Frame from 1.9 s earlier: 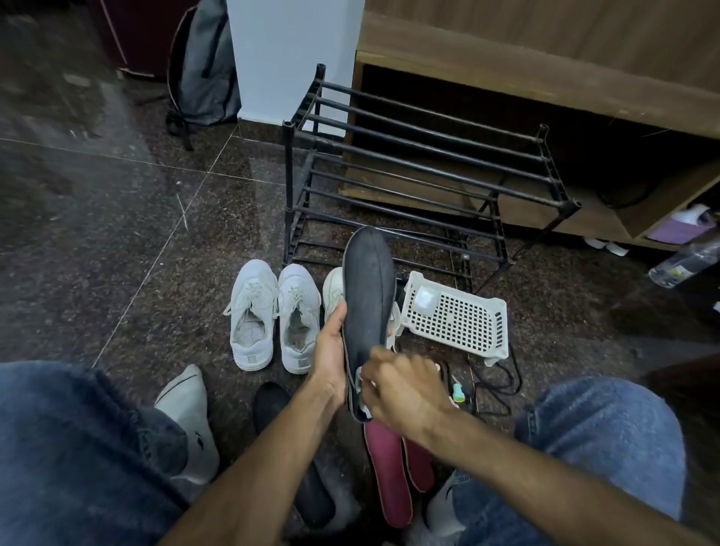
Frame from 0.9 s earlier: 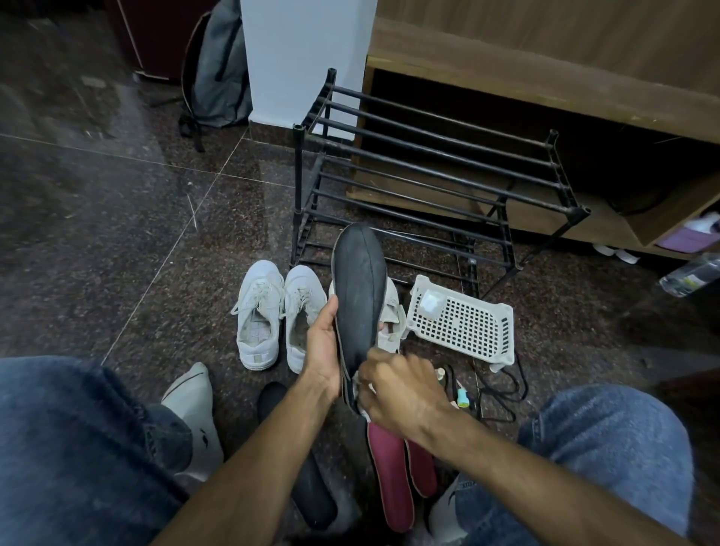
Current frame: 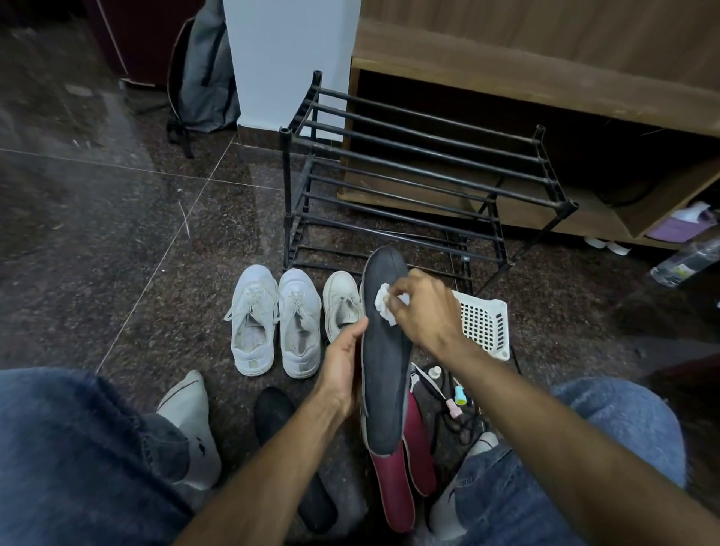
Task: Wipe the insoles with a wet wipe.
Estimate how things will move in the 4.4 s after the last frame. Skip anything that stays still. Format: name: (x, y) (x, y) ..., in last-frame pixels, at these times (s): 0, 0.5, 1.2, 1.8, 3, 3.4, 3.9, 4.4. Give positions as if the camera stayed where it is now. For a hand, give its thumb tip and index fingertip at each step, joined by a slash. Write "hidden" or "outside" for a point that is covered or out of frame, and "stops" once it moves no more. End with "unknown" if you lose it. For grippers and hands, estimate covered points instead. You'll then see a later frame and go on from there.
black insole: (385, 349) (370, 370) (374, 377) (369, 385) (376, 393) (366, 384) (362, 383) (356, 375)
white wet wipe: (385, 303) (369, 338) (398, 295) (381, 289) (411, 293) (383, 322) (362, 345) (366, 379)
left hand: (372, 323)/(397, 325) (355, 315)/(389, 322) (366, 323)/(401, 331) (367, 312)/(405, 325) (387, 318)/(421, 335) (369, 315)/(404, 328) (358, 308)/(396, 328) (352, 307)/(386, 311)
right hand: (387, 292)/(387, 292) (374, 332)/(377, 338) (401, 289)/(401, 291) (384, 281)/(383, 274) (414, 292)/(410, 290) (386, 311)/(381, 310) (364, 331)/(361, 335) (371, 361)/(369, 363)

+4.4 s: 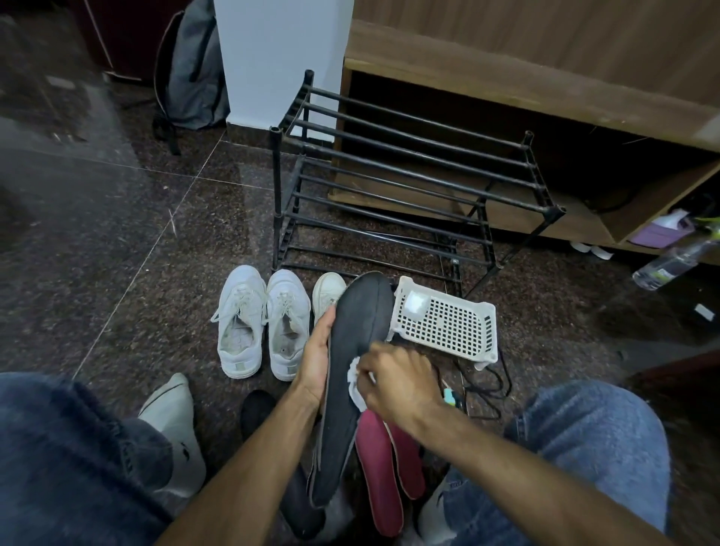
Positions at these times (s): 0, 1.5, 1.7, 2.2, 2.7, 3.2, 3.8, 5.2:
black insole: (345, 379) (337, 366) (343, 367) (346, 372) (357, 378) (353, 385) (358, 384) (355, 395)
white wet wipe: (356, 383) (348, 412) (354, 352) (360, 347) (368, 359) (361, 380) (368, 364) (356, 351)
left hand: (342, 310)/(376, 314) (315, 299)/(364, 314) (320, 300)/(361, 305) (329, 303)/(368, 310) (338, 309)/(378, 318) (338, 314)/(376, 322) (340, 313)/(381, 322) (344, 317)/(385, 327)
right hand: (360, 365)/(358, 367) (350, 393)/(344, 395) (356, 335)/(352, 335) (367, 331)/(366, 333) (370, 342)/(372, 345) (366, 363)/(364, 366) (369, 348)/(368, 351) (358, 335)/(357, 343)

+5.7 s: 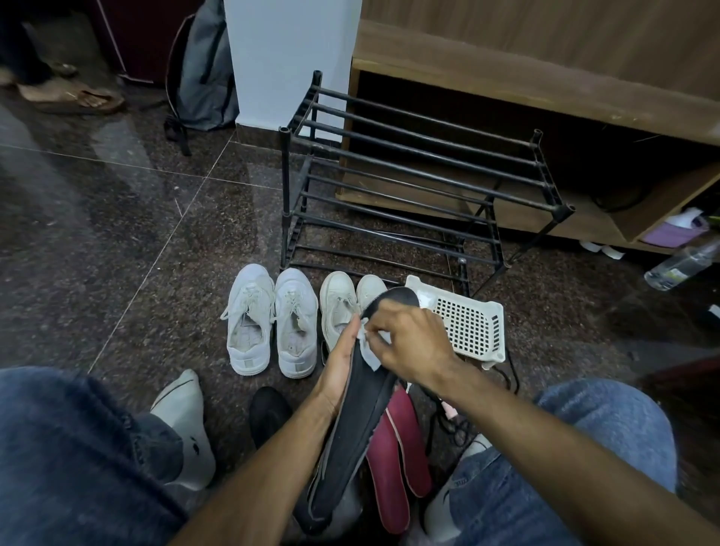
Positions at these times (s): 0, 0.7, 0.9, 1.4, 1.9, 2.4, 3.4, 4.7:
black insole: (363, 394) (363, 393) (369, 390) (367, 392) (363, 388) (365, 391) (352, 371) (358, 322)
white wet wipe: (370, 343) (368, 346) (397, 300) (397, 305) (380, 314) (384, 319) (359, 359) (352, 339)
left hand: (365, 317)/(402, 328) (361, 317)/(397, 331) (367, 317)/(407, 328) (364, 313)/(402, 327) (362, 311)/(399, 322) (362, 317)/(398, 326) (341, 301)/(376, 306) (339, 302)/(372, 302)
right hand: (367, 329)/(366, 333) (368, 330)/(364, 332) (400, 287)/(398, 290) (402, 291)/(399, 295) (384, 299)/(382, 304) (390, 304)/(387, 308) (364, 342)/(362, 345) (353, 319)/(348, 318)

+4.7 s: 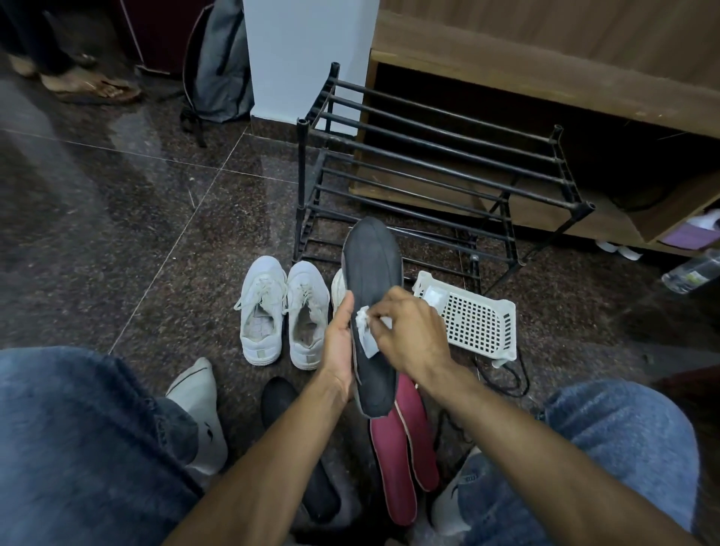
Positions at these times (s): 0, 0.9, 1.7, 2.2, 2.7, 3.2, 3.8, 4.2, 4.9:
black insole: (372, 315) (359, 295) (372, 310) (373, 315) (374, 302) (373, 311) (379, 305) (379, 325) (384, 335)
white wet wipe: (367, 331) (377, 351) (371, 377) (372, 375) (377, 381) (367, 379) (359, 356) (369, 323) (372, 348)
left hand: (355, 295)/(386, 296) (335, 285)/(383, 297) (351, 295)/(392, 309) (351, 298)/(391, 310) (349, 291)/(393, 304) (351, 293)/(391, 306) (349, 294)/(397, 310) (357, 301)/(397, 312) (367, 311)/(398, 322)
right hand: (369, 312)/(363, 310) (381, 334)/(378, 338) (376, 370)/(378, 379) (373, 356)/(371, 361) (381, 365)/(377, 371) (374, 363)/(375, 375) (362, 339)/(360, 341) (371, 307)/(370, 310) (372, 328)/(369, 334)

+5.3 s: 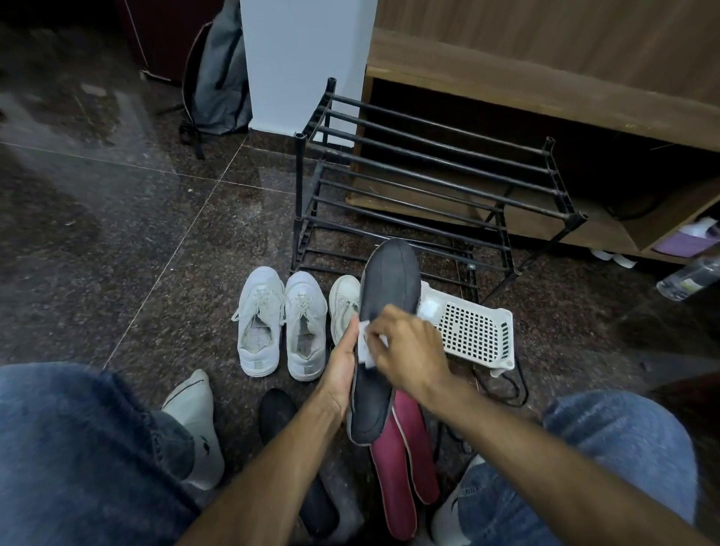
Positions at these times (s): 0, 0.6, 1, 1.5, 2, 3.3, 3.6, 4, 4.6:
black insole: (380, 341) (379, 355) (383, 374) (380, 365) (377, 367) (367, 357) (355, 338) (360, 318) (363, 312)
white wet wipe: (366, 343) (371, 360) (384, 295) (383, 329) (380, 346) (365, 350) (363, 407) (363, 362) (353, 355)
left hand: (362, 319)/(397, 330) (365, 318)/(397, 326) (377, 324)/(410, 342) (369, 319)/(406, 338) (368, 320)/(404, 336) (348, 311)/(389, 323) (323, 300)/(373, 314) (362, 318)/(397, 334) (344, 313)/(392, 326)
right hand: (366, 330)/(364, 336) (374, 343)/(369, 343) (392, 281)/(390, 282) (393, 319)/(391, 318) (389, 329)/(388, 335) (375, 335)/(374, 332) (364, 384)/(360, 380) (367, 350)/(363, 350) (360, 341)/(356, 344)

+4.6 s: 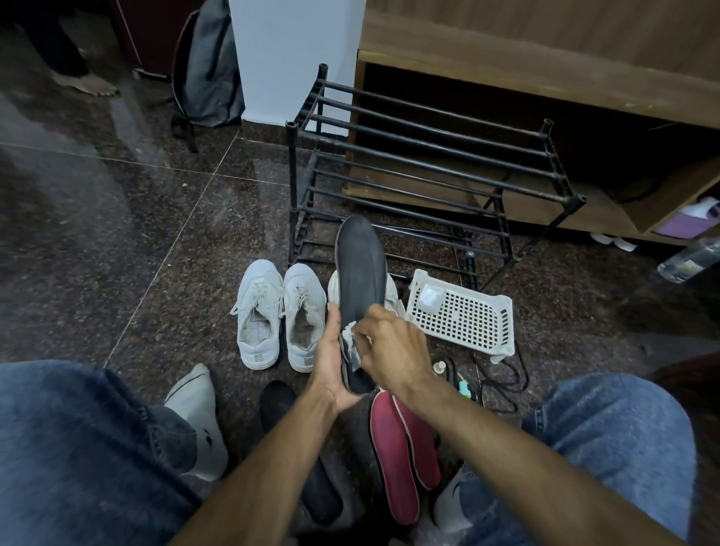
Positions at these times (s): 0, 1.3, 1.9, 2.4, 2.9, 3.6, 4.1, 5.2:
black insole: (360, 302) (367, 306) (368, 311) (351, 361) (352, 426) (350, 466) stops
black insole: (303, 453) (303, 453) (303, 453) (303, 453) (303, 453) (307, 428) (352, 384) (363, 364)
white wet wipe: (351, 344) (362, 316) (363, 329) (383, 404) (363, 432) (356, 429) (354, 375) (369, 322)
left hand: (341, 303)/(390, 315) (359, 314)/(392, 322) (357, 315)/(390, 321) (340, 381)/(348, 378) (340, 440)/(343, 436) (292, 427)/(287, 429) (333, 361)/(340, 350) (354, 307)/(391, 317)
right hand: (357, 331)/(354, 333) (371, 308)/(372, 307) (372, 318)/(372, 321) (382, 395)/(372, 399) (362, 426)/(363, 428) (353, 421)/(349, 422) (351, 369)/(348, 363) (377, 305)/(370, 303)

